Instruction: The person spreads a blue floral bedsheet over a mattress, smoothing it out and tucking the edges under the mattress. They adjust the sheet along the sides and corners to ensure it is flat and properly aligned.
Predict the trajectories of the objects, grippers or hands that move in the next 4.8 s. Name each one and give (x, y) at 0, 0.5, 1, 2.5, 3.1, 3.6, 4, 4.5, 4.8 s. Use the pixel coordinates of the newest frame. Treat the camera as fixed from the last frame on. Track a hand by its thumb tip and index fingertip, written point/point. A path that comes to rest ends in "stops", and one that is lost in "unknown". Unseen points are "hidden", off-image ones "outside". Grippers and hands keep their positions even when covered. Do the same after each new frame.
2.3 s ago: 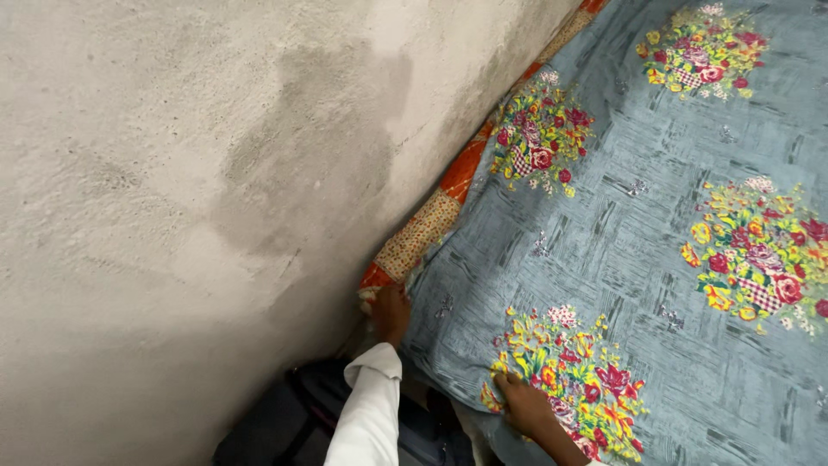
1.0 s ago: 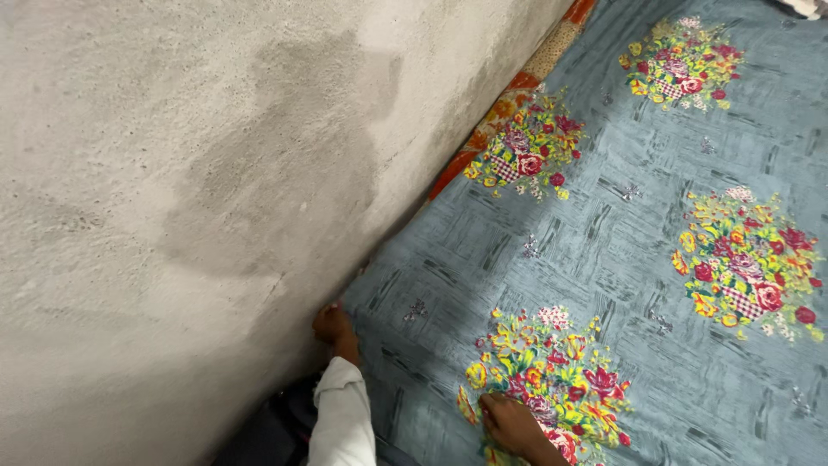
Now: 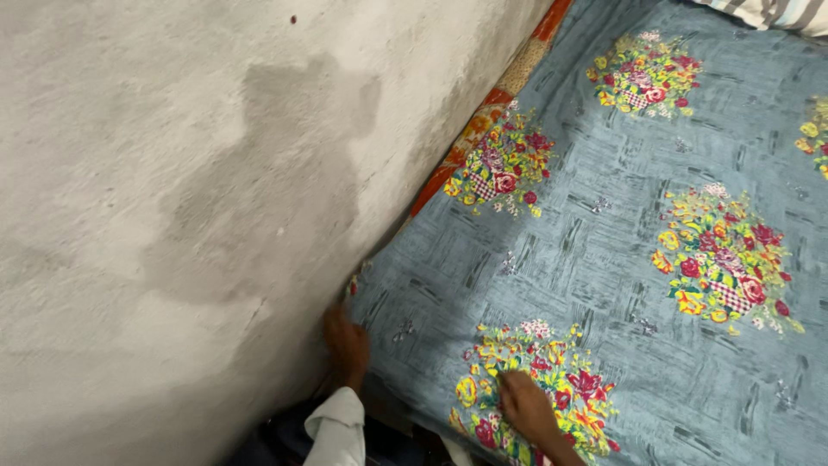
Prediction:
blue floral bedsheet: (621, 246) (634, 205) (652, 133) (685, 79) (677, 101) (678, 107) (672, 100) (672, 98) (680, 93)
left hand: (358, 318)/(347, 308) (451, 273)/(438, 250) (494, 182)/(480, 162) (530, 122)/(527, 104) (489, 114)/(488, 103) (492, 121)/(487, 123) (500, 107)/(496, 112) (500, 112)/(495, 113) (525, 71)/(526, 67)
right hand: (501, 391)/(502, 378) (537, 283)/(546, 258) (545, 198)/(557, 174) (540, 146)/(549, 127) (547, 137)/(556, 120) (547, 134)/(556, 117) (547, 135)/(557, 117) (549, 134)/(558, 115) (545, 145)/(555, 125)

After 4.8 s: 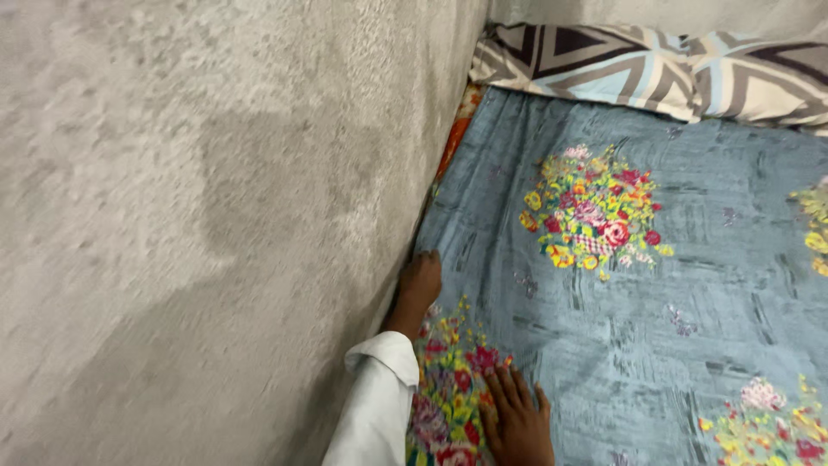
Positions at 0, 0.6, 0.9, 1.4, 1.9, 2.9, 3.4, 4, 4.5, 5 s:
blue floral bedsheet: (634, 291) (653, 285) (659, 291) (660, 294) (662, 297) (648, 318) (664, 401) outside outside outside
left hand: (432, 270)/(432, 263) (439, 225)/(432, 214) (436, 250)/(427, 240) (430, 247)/(416, 239) (431, 234)/(420, 226) (447, 374)/(441, 343) outside outside outside outside
right hand: (484, 409)/(491, 375) (487, 396)/(497, 371) (492, 396)/(495, 374) (486, 410)/(495, 379) (484, 409)/(493, 377) (487, 410)/(494, 376) outside outside outside outside

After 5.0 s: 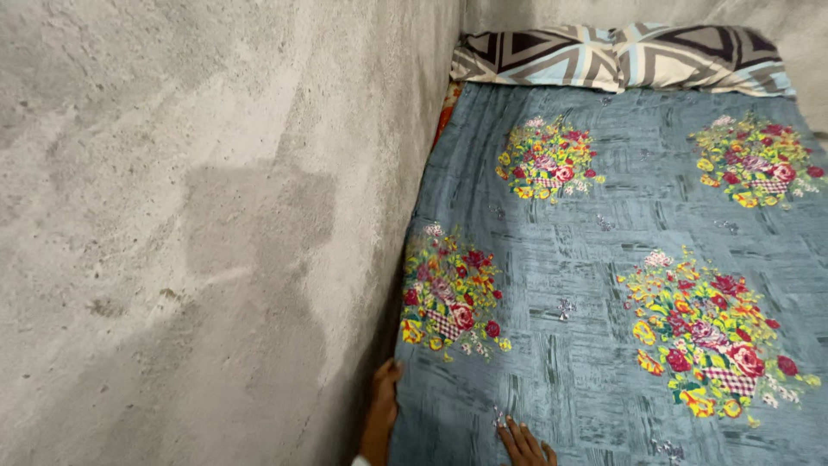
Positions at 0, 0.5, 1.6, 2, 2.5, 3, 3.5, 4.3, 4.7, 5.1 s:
blue floral bedsheet: (618, 285) (618, 284) (594, 319) (576, 324) (566, 330) (570, 342) (565, 346) (600, 374) (619, 396) (612, 399)
left hand: (405, 366)/(393, 363) (396, 365)/(382, 367) outside/(338, 456) outside/(329, 463) outside outside outside outside outside outside
right hand: (493, 453)/(498, 412) (498, 462)/(498, 421) outside outside outside outside outside outside outside outside

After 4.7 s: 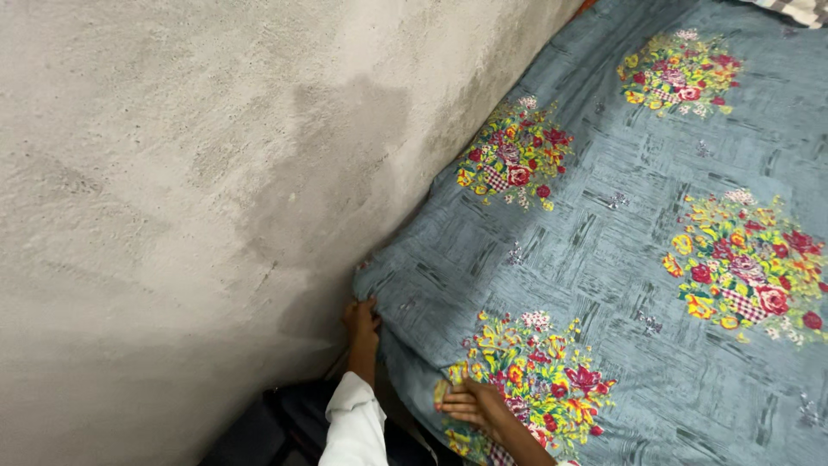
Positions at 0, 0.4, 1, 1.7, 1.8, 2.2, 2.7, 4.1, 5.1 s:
blue floral bedsheet: (621, 246) (612, 239) (599, 242) (605, 238) (609, 244) (615, 252) (638, 258) (694, 323) (690, 315)
left hand: (375, 296)/(368, 297) (369, 288)/(358, 277) (361, 309)/(351, 301) (371, 286)/(364, 273) (372, 299)/(364, 290) (369, 302)/(353, 305) (442, 345)/(435, 357) (491, 349)/(476, 344) (468, 354)/(463, 352)
right hand: (466, 375)/(453, 390) (488, 351)/(478, 350) (471, 367)/(469, 364) (492, 350)/(498, 344) (476, 357)/(480, 351) (478, 366)/(476, 360) (512, 404)/(491, 408) (654, 465)/(634, 452) outside

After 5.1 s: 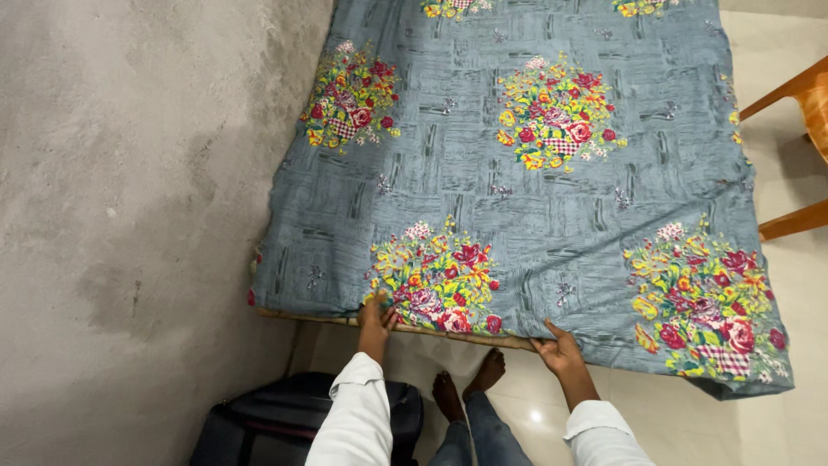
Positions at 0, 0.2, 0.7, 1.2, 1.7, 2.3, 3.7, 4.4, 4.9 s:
blue floral bedsheet: (524, 175) (527, 177) (514, 166) (508, 161) (519, 154) (534, 129) (533, 140) (579, 134) (563, 130)
left hand: (383, 290)/(381, 292) (351, 292)/(346, 314) (314, 276)/(316, 286) (323, 302)/(324, 309) (528, 319)/(529, 323) (507, 290)/(502, 297) (518, 311)/(514, 317) (645, 325)/(639, 327) (650, 328)/(648, 339)
right hand: (544, 315)/(540, 310) (545, 318)/(543, 314) (543, 319)/(543, 315) (557, 322)/(541, 326) (660, 334)/(648, 342) (681, 307)/(676, 305) (776, 330)/(748, 338) (787, 331)/(773, 330) (770, 328)/(769, 329)

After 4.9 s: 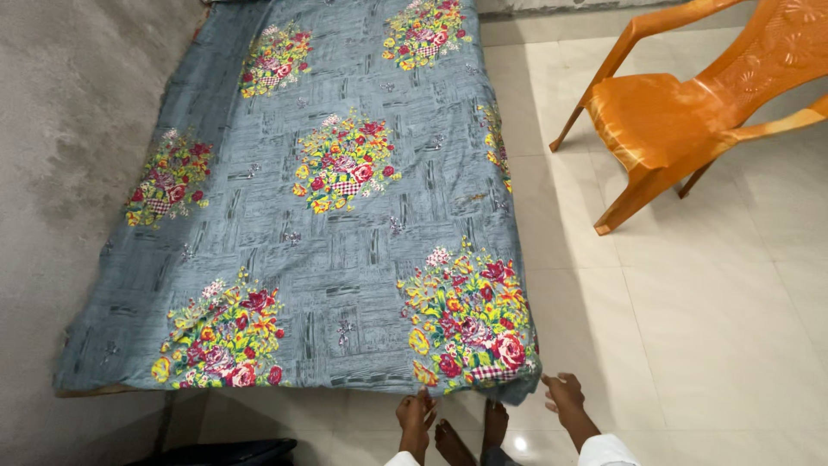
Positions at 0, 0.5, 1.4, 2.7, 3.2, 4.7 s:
blue floral bedsheet: (326, 201) (347, 201) (399, 181) (388, 175) (394, 158) (398, 148)
left hand: (424, 380)/(423, 392) (466, 369)/(464, 372) (500, 322)/(497, 319) (517, 373)/(513, 386) (520, 351)/(518, 356) (475, 335)/(453, 344)
right hand: (538, 371)/(546, 371) (536, 345)/(543, 356) (546, 304)/(535, 296) (548, 293)/(540, 295) (513, 253)/(513, 259) (492, 222)/(481, 223)

